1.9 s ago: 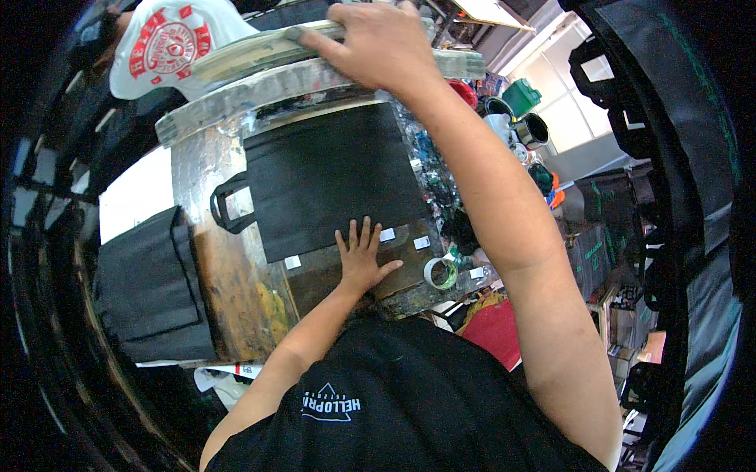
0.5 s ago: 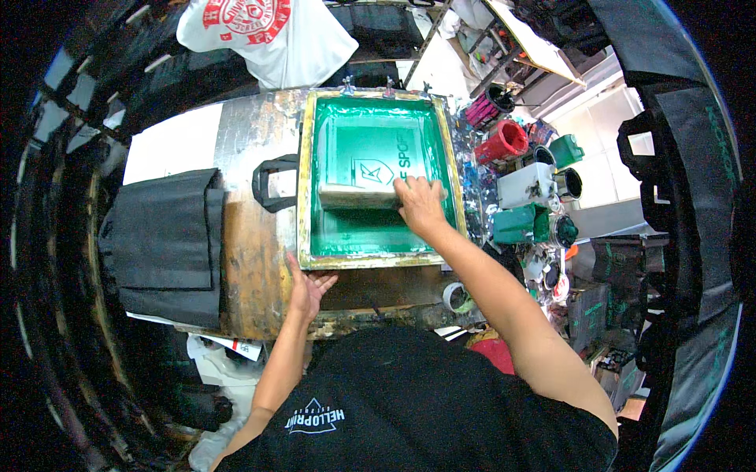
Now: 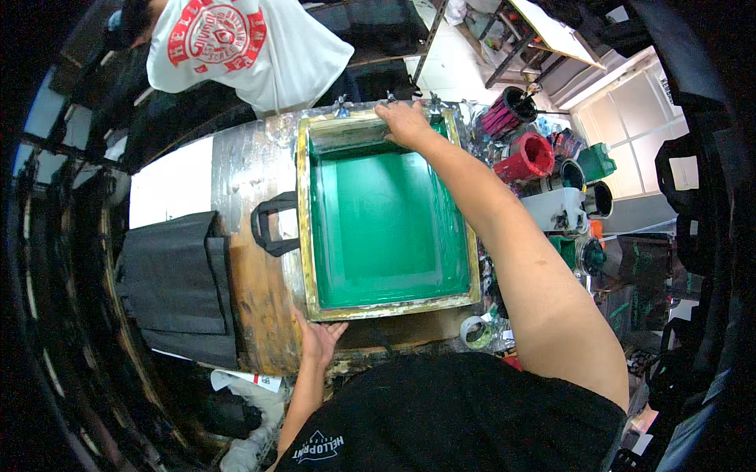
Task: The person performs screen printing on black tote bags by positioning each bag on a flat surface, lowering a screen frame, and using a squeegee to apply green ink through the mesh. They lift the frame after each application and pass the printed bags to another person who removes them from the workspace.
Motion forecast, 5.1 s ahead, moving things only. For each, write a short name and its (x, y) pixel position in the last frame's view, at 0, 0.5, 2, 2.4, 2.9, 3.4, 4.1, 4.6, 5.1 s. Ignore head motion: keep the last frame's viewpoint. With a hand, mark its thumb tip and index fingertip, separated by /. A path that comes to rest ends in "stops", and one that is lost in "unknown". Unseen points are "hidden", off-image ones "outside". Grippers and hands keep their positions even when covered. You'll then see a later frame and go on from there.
wooden screen printing frame with green mesh: (387, 215) (386, 213) (386, 213) (386, 213) (397, 211) (385, 147) (387, 119) (395, 100) (397, 102)
wooden squeegee: (366, 133) (370, 136) (389, 264) (388, 290) (392, 289) (374, 140) (359, 87) (379, 81) (380, 77)
black tote bag: (276, 224) (276, 224) (276, 224) (276, 224) (276, 224) (276, 224) (291, 247) (135, 361) (135, 361)
left hand: (290, 308)/(321, 302) (328, 234)/(314, 230) (377, 282)/(352, 263) (333, 312)/(307, 287) (324, 306)/(295, 280) (322, 262)/(283, 248) (189, 241)/(191, 236) (214, 319)/(192, 305) (213, 310)/(197, 302)
right hand: (391, 134)/(378, 113) (395, 133)/(384, 120) (419, 272)/(421, 256) (413, 300)/(406, 285) (417, 295)/(419, 272) (408, 145)/(447, 107) (408, 81)/(451, 56) (437, 91)/(467, 57) (441, 87)/(467, 54)

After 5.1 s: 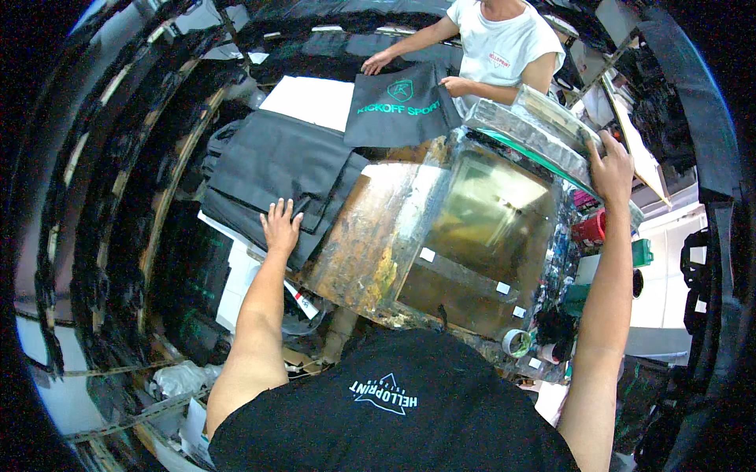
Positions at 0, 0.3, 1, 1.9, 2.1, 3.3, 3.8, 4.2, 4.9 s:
wooden screen printing frame with green mesh: (537, 147) (541, 147) (536, 151) (531, 172) (509, 206) (487, 226) (490, 220) stops
wooden squeegee: (558, 120) (560, 125) (562, 122) (553, 142) (508, 225) (502, 163) (503, 159) (506, 155) (502, 164)
black tote bag: (281, 177) (295, 173) (462, 204) (415, 173) stops
left hand: (300, 215)/(288, 201) (307, 194)/(305, 183) (473, 290)/(481, 249) (497, 221)/(489, 196) (404, 211)/(423, 230) (400, 240)/(411, 266) (432, 225)/(420, 246) (501, 157)/(491, 141) (487, 166)/(479, 150)
right hand: (587, 140)/(601, 132) (584, 141)/(598, 136) (579, 131)/(595, 130) (573, 156)/(592, 148) (530, 249)/(540, 221) (519, 176)/(522, 156) (524, 173)/(522, 162) (521, 166)/(519, 156) (517, 176)/(517, 169)

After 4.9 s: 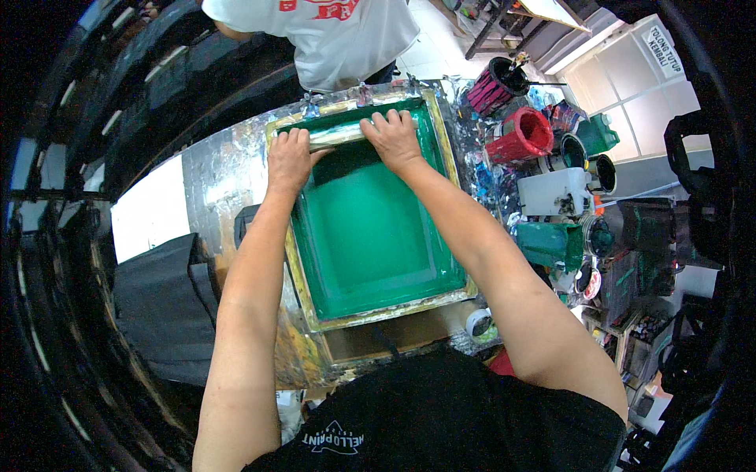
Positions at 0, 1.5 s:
wooden squeegee: (343, 135) (381, 278)
left hand: (327, 151)/(304, 141) (367, 288)/(336, 283)
right hand: (373, 133)/(367, 125) (422, 268)/(416, 259)

